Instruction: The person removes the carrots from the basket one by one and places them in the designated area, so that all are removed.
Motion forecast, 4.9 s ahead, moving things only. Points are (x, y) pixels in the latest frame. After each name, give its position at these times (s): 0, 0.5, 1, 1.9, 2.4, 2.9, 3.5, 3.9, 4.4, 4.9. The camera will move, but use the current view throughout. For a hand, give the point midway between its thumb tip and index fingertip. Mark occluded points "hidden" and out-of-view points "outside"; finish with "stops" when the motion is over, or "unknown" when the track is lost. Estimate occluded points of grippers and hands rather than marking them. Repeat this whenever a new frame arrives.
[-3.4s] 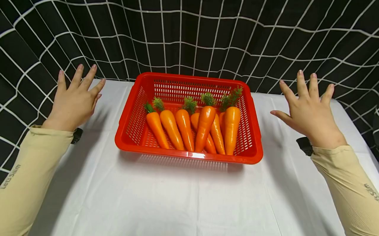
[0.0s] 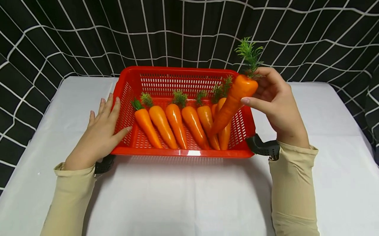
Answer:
orange carrot with green top: (233, 102) (262, 90) (274, 90) (281, 91) (283, 91) (277, 96) (254, 108) (251, 104) hidden hidden
right hand: (247, 91) (276, 78) (287, 78) (291, 78) (292, 78) (285, 82) (258, 102) (253, 104) (250, 110) (247, 113)

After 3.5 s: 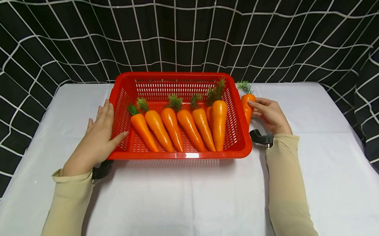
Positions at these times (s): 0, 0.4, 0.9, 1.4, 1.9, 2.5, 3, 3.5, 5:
light orange carrot with green top: (219, 123) (219, 123) (219, 123) (219, 123) (219, 123) (219, 123) (219, 123) (219, 123) (232, 123)
right hand: (251, 103) (246, 105) (244, 111) (242, 114) (247, 113) (259, 95) (240, 82) (230, 80) (266, 84)

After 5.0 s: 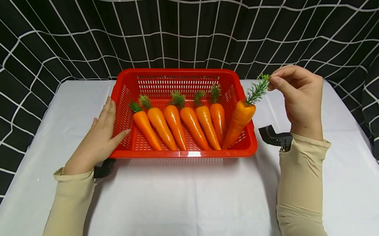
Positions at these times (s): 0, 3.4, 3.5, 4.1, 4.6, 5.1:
light orange carrot with green top: (239, 122) hidden (307, 115) (282, 116) (271, 119) (275, 129)

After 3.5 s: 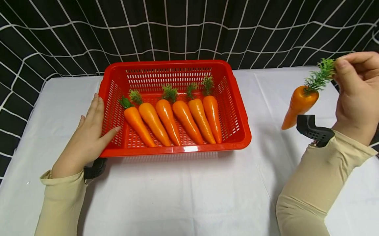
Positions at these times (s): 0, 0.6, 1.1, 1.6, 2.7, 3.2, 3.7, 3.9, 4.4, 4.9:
light orange carrot with green top: (300, 105) (275, 107) (265, 110) (269, 120) (247, 106) (247, 106) (244, 102) stops
right hand: (333, 62) (308, 67) (280, 73) (276, 99) (252, 105) (250, 104) (252, 107) (255, 105) (258, 89) (244, 80)

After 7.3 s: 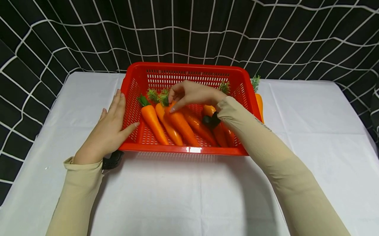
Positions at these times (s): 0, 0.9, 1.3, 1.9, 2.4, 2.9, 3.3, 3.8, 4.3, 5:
orange carrot with green top: (181, 123) (190, 132) (186, 120) (213, 104) (222, 114) (226, 110) (235, 99) (253, 93) (276, 87) (286, 96)
right hand: (181, 110) (186, 124) (185, 109) (220, 92) (231, 106) (235, 102) (246, 90) (264, 82) (289, 75) (297, 80)

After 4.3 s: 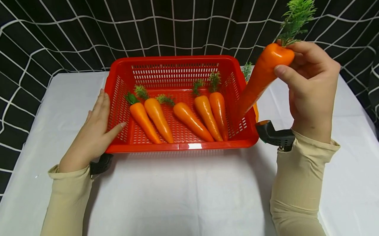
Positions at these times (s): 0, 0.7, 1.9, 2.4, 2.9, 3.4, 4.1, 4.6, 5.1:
orange carrot with green top: (263, 76) (277, 84) (261, 102) (260, 102) (257, 100) stops
right hand: (277, 62) (288, 66) (268, 92) (266, 98) (271, 97) (276, 85) (250, 75) (203, 71) (185, 88)

